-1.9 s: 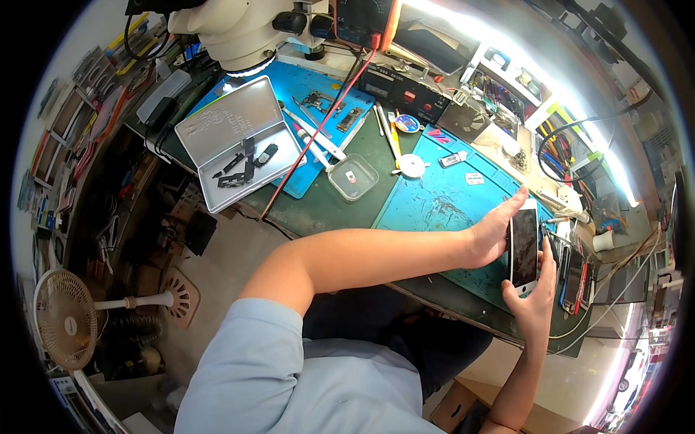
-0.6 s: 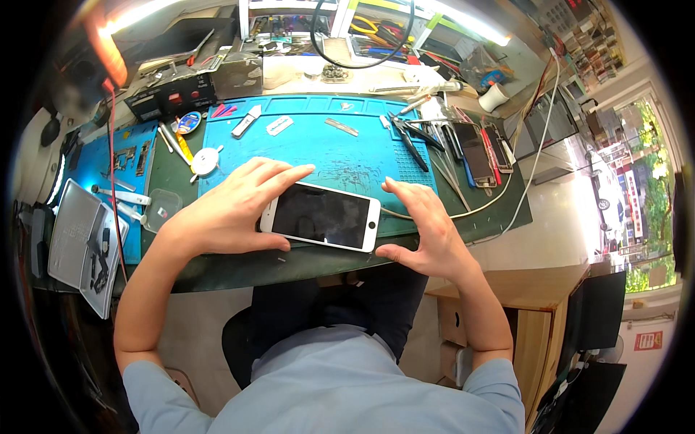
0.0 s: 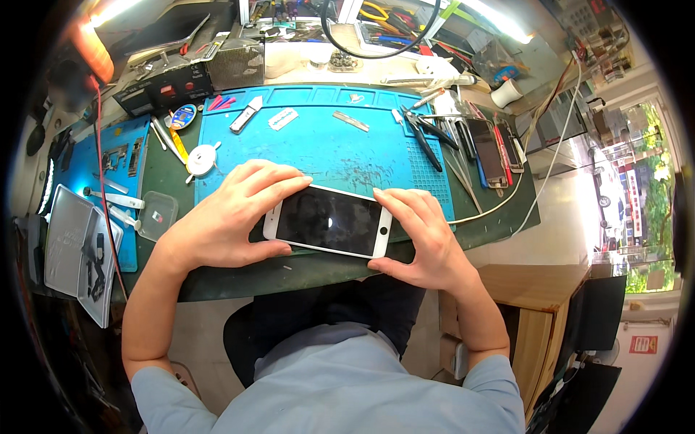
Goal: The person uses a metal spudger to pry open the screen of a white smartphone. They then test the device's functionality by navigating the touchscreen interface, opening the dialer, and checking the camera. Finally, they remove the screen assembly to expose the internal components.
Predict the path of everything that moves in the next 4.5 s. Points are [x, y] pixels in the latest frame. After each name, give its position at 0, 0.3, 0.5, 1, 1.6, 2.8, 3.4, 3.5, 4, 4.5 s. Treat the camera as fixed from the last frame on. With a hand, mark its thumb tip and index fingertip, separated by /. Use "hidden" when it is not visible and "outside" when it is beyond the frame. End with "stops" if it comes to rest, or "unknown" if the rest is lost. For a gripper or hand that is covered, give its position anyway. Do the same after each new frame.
white phone screen assembly: [328, 221] [330, 219] [330, 216] [339, 183] [347, 172] [345, 171] [325, 140] stops
phone body with black battery: [328, 224] [330, 222] [330, 233] [326, 221] [326, 221] [327, 220] [335, 201] stops
white power cable with black connector: [462, 220] [462, 220] [462, 220] [462, 220] [450, 224] [459, 247] stops
left hand: [280, 251]/[309, 179] [283, 250]/[307, 183] [280, 246]/[305, 184] [277, 180]/[291, 139] [286, 172]/[300, 126] [278, 171]/[298, 126] [275, 167]/[280, 121] [275, 166]/[280, 121] [274, 165]/[279, 121] [270, 162]/[279, 121]
right hand: [378, 262]/[379, 193] [381, 255]/[377, 199] [382, 246]/[380, 196] [394, 228]/[403, 220] [366, 212]/[371, 210] [374, 249]/[391, 230] [391, 212]/[392, 202] [393, 213]/[394, 202] stops

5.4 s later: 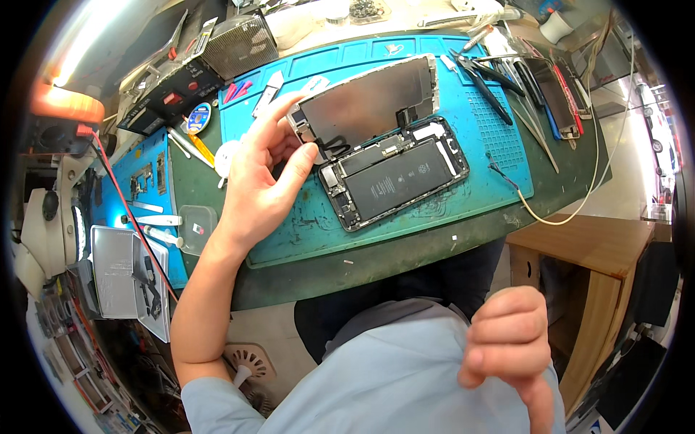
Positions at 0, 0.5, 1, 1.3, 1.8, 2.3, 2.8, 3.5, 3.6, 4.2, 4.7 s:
white phone screen assembly: [364, 103] [365, 103] [365, 104] [367, 102] [372, 105] [376, 98] [382, 97] stops
left hand: [314, 150]/[305, 93] [306, 159]/[307, 91] [312, 152]/[306, 93] [311, 147]/[305, 95] [314, 151]/[310, 103] [346, 149]/[353, 109] [376, 183]/[377, 149] stops
right hand: [471, 350]/[533, 414] [442, 381]/outside [443, 365]/[447, 409] [484, 183]/[451, 145] [444, 146]/[438, 124] [438, 91]/[426, 70] [444, 90]/[435, 65] [453, 127]/[428, 145] [453, 126]/[428, 144] [449, 118]/[424, 140] [444, 123]/[421, 140]

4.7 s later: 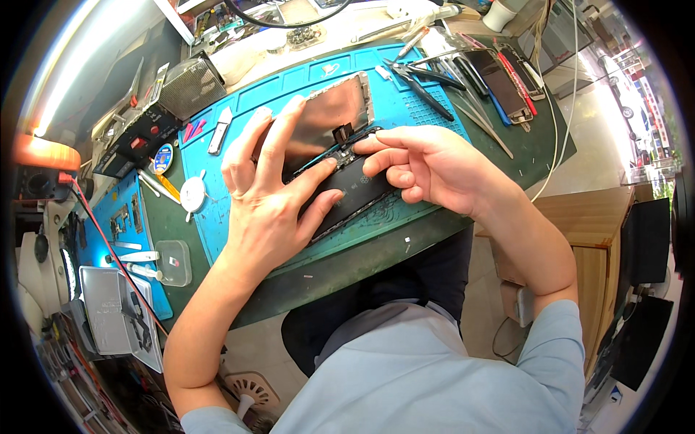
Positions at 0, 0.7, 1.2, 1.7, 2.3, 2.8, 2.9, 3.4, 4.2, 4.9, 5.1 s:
white phone screen assembly: [324, 117] [325, 118] [326, 117] [325, 118] [326, 119] [327, 118] [327, 118] [320, 118] [240, 135] stops
left hand: [329, 196]/[325, 167] [329, 197]/[325, 167] [329, 196]/[327, 168] [331, 196]/[328, 168] [332, 197]/[329, 168] [331, 197]/[329, 168] [332, 198]/[328, 168] [326, 198]/[327, 164] [208, 157]/[226, 139] [207, 158]/[223, 130] [205, 157]/[221, 133]
right hand: [380, 132]/[363, 152] [382, 129]/[361, 151] [383, 129]/[364, 150] [386, 129]/[364, 149] [386, 129]/[366, 150] [386, 126]/[363, 148] [382, 130]/[360, 151] [352, 99]/[340, 73] [282, 121]/[273, 115] [285, 141]/[272, 129] [285, 142]/[271, 130]

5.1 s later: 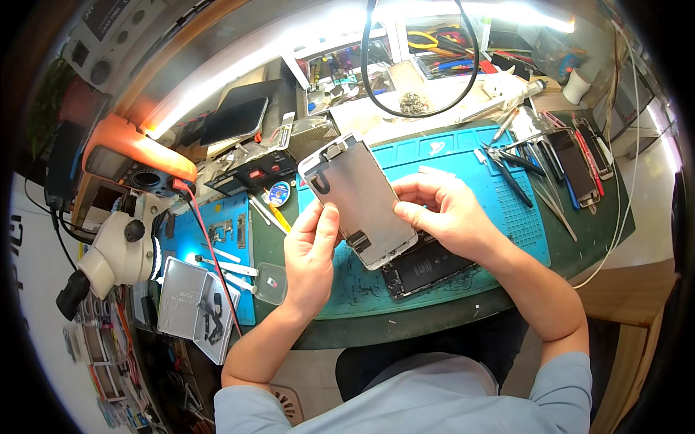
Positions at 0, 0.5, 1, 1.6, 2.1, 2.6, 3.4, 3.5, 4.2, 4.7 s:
white phone screen assembly: [357, 201] [326, 190] [349, 200] [396, 268] [416, 263] [420, 262] [407, 267] [407, 267] [397, 255] [398, 254]
phone body with black battery: [432, 264] [432, 264] [436, 160] stops
white power cable with black connector: [581, 284] [581, 284] [581, 284] [538, 267] [598, 184] [565, 175] [563, 215] stops
silver precision screwdriver with orange band: [504, 126] [504, 126] [504, 126] [504, 126] [504, 126] [504, 126] [533, 129] [536, 131] [460, 219] [452, 221]
left hand: [328, 210]/[341, 190] [288, 194]/[298, 187] [320, 198]/[330, 189] [388, 241]/[394, 224] [402, 296]/[413, 228] [406, 285]/[421, 232] [368, 243]/[365, 196] [374, 256]/[373, 199] [373, 288]/[385, 215] [377, 289]/[378, 208]
right hand: [397, 211]/[384, 196] [455, 282]/[428, 229] [439, 186]/[456, 137] [534, 265]/[540, 250] [582, 181]/[587, 168] [563, 175]/[556, 159] [546, 138]/[541, 121] [549, 145]/[543, 129] [453, 213]/[455, 176] [447, 220]/[444, 184]

